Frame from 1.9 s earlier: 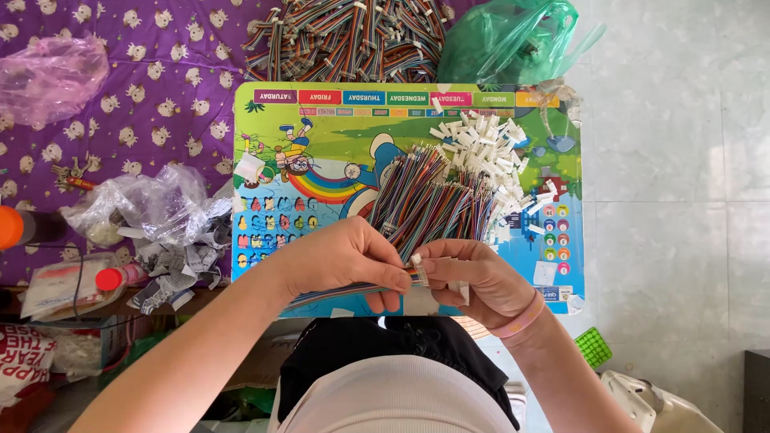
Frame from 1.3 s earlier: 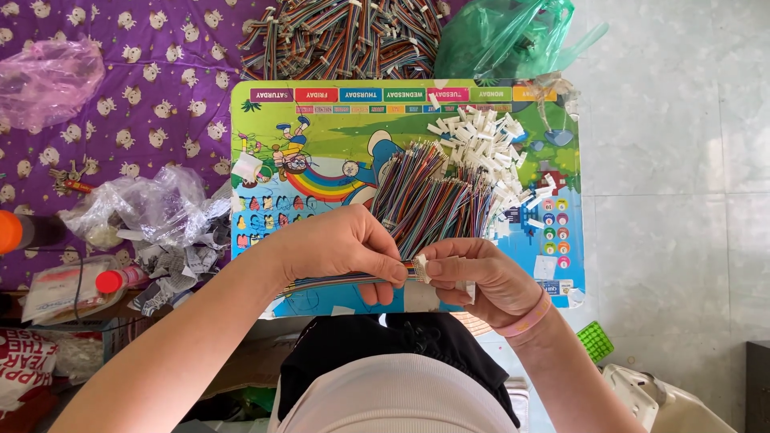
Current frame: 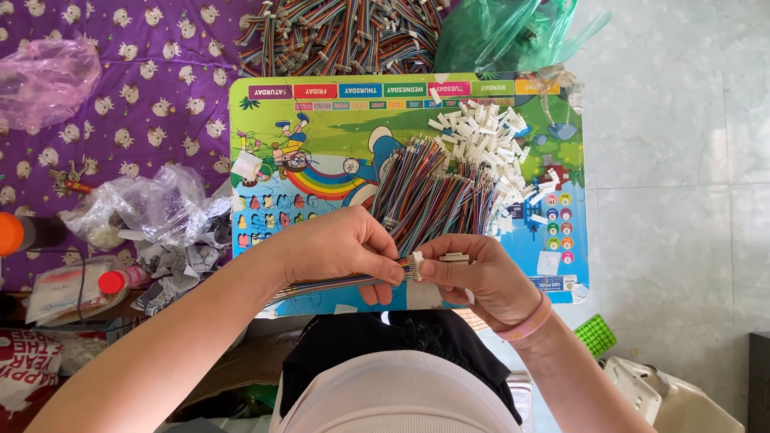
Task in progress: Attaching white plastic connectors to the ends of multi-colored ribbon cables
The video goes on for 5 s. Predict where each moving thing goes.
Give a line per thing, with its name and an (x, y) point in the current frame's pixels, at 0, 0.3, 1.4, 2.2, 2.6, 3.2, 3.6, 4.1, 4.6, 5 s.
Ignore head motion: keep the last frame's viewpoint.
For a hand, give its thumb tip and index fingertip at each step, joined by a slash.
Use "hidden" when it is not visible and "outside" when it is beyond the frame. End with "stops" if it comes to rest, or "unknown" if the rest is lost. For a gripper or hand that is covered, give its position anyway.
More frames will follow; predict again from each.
multi-colored ribbon cable: (343, 281) (355, 280) (400, 237) (294, 230) (308, 215) stops
multi-colored ribbon cable: hidden hidden hidden hidden hidden (397, 211) (397, 208) (392, 291) (385, 295) (372, 301)
handful of white plastic connectors: (457, 261) (454, 263) (458, 259) (486, 255) (437, 285) hidden hidden hidden (469, 268) (463, 243)
white plastic connector: (417, 263) (419, 262) (425, 249) (348, 189) stops
left hand: (398, 277)/(404, 285) (403, 276)/(404, 287) (411, 268)/(402, 288) (364, 221)/(361, 213) (421, 265)/(409, 263) (415, 204)/(426, 205) (416, 213)/(426, 212) (435, 245)/(430, 252) (432, 249)/(421, 266) (427, 256)/(421, 266)
right hand: (418, 270)/(413, 262) (417, 271)/(416, 264) (425, 259)/(424, 254) (477, 210)/(459, 220) (414, 247)/(405, 265) (416, 288)/(410, 294) (411, 285)/(411, 295) (436, 207)/(427, 222) (438, 219)/(433, 242) (408, 229)/(406, 233)

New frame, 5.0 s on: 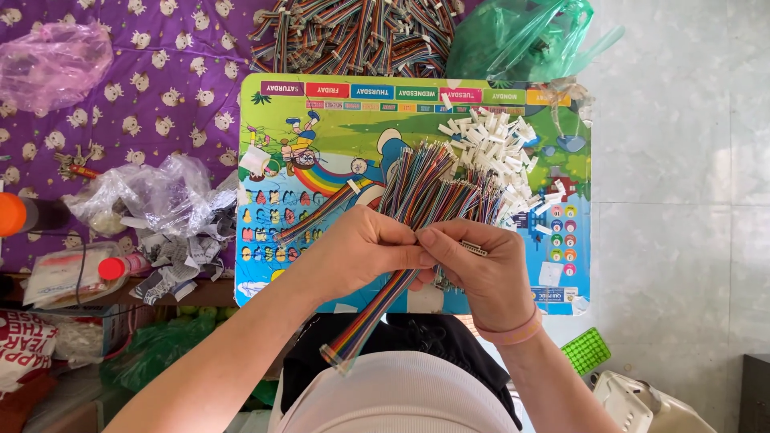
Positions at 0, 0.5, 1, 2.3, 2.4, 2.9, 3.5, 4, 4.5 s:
multi-colored ribbon cable: (379, 303) (359, 281) (358, 293) (352, 297) (353, 297) (351, 293) stops
handful of white plastic connectors: (473, 250) (451, 265) (456, 284) (480, 304) (481, 305) (483, 306) (480, 305) (475, 303) (468, 278)
white plastic connector: hidden (419, 233) (426, 258) (434, 281) (435, 281) (434, 282) (432, 283) (431, 287) (426, 279)
left hand: (436, 261)/(430, 271) (415, 245)/(417, 257) (423, 279)/(423, 286) (421, 299)/(417, 308) (419, 300)/(415, 308) (413, 296)/(416, 303) (413, 295)/(418, 303) (411, 295)/(414, 306) (409, 290)/(411, 299)
right hand: (418, 233)/(416, 236) (454, 238)/(411, 220) (433, 254)/(417, 235) (444, 288)/(432, 275) (443, 290)/(431, 274) (440, 289)/(428, 275) (437, 290)/(427, 276) (435, 293)/(424, 278) (427, 287)/(421, 275)

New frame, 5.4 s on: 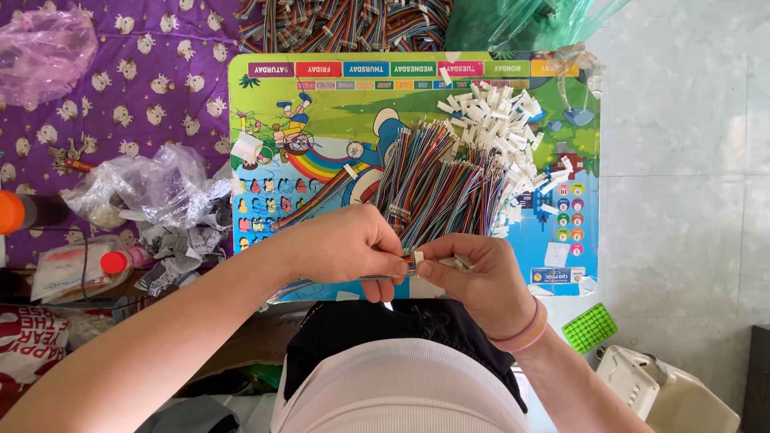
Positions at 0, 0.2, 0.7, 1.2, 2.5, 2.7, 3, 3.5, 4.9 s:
multi-colored ribbon cable: (355, 277) (386, 274) (402, 241) (342, 224) (318, 205) stops
multi-colored ribbon cable: hidden hidden hidden hidden hidden (416, 175) (435, 179) (439, 196) (401, 277)
handful of white plastic connectors: (461, 262) (458, 262) (462, 260) (473, 261) (452, 272) (450, 264) (458, 258) hidden (484, 260)
white plastic connector: (419, 260) (418, 260) (426, 237) (434, 227) (367, 185) stops
left hand: (402, 271)/(404, 290) (403, 269)/(403, 290) (408, 248)/(397, 272) (413, 237)/(404, 237) (410, 232)/(386, 238) (406, 203)/(390, 216) (412, 201)/(422, 216) (450, 252)/(459, 235) (451, 233)/(451, 248)
right hand: (420, 262)/(416, 254) (420, 266)/(419, 257) (425, 246)/(424, 237) (436, 233)/(430, 229) (431, 239)/(421, 248) (431, 230)/(422, 232) (436, 219)/(423, 225) (433, 248)/(424, 252) (455, 204)/(436, 211)

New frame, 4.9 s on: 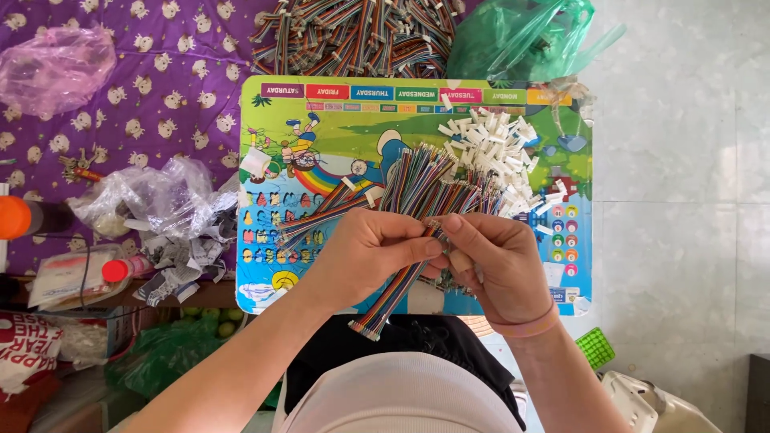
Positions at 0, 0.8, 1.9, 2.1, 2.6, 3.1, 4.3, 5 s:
multi-colored ribbon cable: (398, 286) (389, 293) (384, 298) (382, 300) (377, 305) (381, 313) (358, 296) (346, 298)
handful of white plastic connectors: (476, 272) (470, 273) (464, 283) (461, 283) (459, 280) (462, 290) (445, 270) (470, 298)
left hand: (446, 244)/(446, 259) (428, 251)/(432, 264) (425, 255)/(432, 264) (424, 255)/(431, 263) (427, 254)/(436, 268) (424, 267)/(427, 277) (407, 280)/(413, 285) (410, 293)/(411, 300)
right hand: (450, 218)/(432, 225) (444, 220)/(428, 236) (442, 231)/(434, 245) (436, 238)/(427, 244) (437, 244)/(429, 238) (440, 231)/(413, 242) (421, 280)/(413, 257) (434, 283)/(422, 265)

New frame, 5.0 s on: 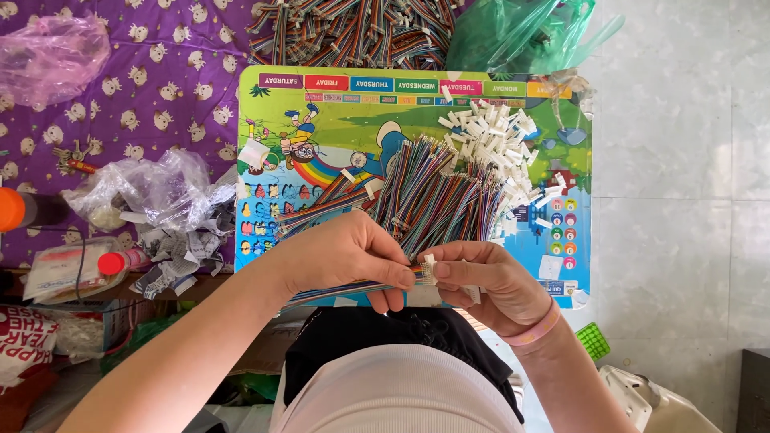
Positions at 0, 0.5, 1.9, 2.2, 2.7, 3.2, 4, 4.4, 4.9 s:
white plastic connector: (430, 267) (431, 267) (432, 284) stops
left hand: (413, 283)/(414, 291) (413, 280)/(417, 286) (410, 294)/(415, 303) (409, 299)/(412, 306) (409, 300)/(414, 305) (409, 292)/(415, 299) (409, 293)/(413, 300) (419, 291)/(407, 307) (416, 291)/(402, 310)
right hand: (437, 274)/(424, 257) (440, 275)/(426, 255) (436, 290)/(427, 271) (435, 297)/(429, 279) (434, 297)/(428, 279) (436, 289)/(429, 273) (429, 286)/(428, 277) (430, 285)/(430, 280) (430, 291)/(429, 286)

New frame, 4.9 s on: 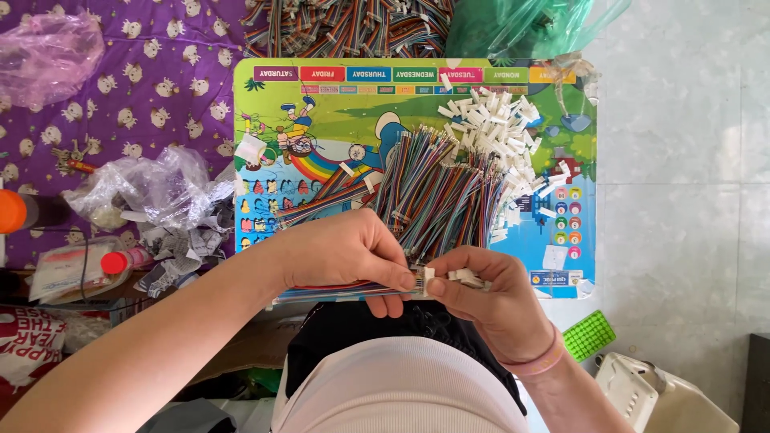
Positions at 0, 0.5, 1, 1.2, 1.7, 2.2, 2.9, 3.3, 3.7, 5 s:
multi-colored ribbon cable: (346, 290) (359, 296) (407, 276) (406, 257) (420, 257) (357, 237) (359, 234) (298, 219) (306, 211) (306, 211)
handful of white plastic connectors: (467, 278) (472, 275) (464, 267) (465, 265) (468, 260) (471, 270) (473, 275) (475, 265) (481, 268) hidden
white plastic connector: (428, 279) (433, 278) (434, 263) (433, 259) (437, 250) (438, 240) (439, 238) (388, 204) (351, 203) (351, 203)
left hand: (416, 287)/(403, 306) (418, 283)/(404, 309) (420, 272)/(412, 302) (411, 269)/(400, 295) (424, 245)/(414, 263) (420, 249)/(403, 259) (421, 246)/(403, 258) (378, 215)/(369, 223) (398, 248)/(389, 255) (460, 235)/(465, 234)
right hand: (431, 286)/(431, 280) (434, 282)/(432, 278) (429, 271)/(432, 266) (430, 266)/(432, 261) (432, 256)/(432, 251) (437, 248)/(435, 245) (441, 246)/(439, 241) (454, 219)/(439, 224) (461, 227)/(449, 224) (439, 262)/(439, 277)

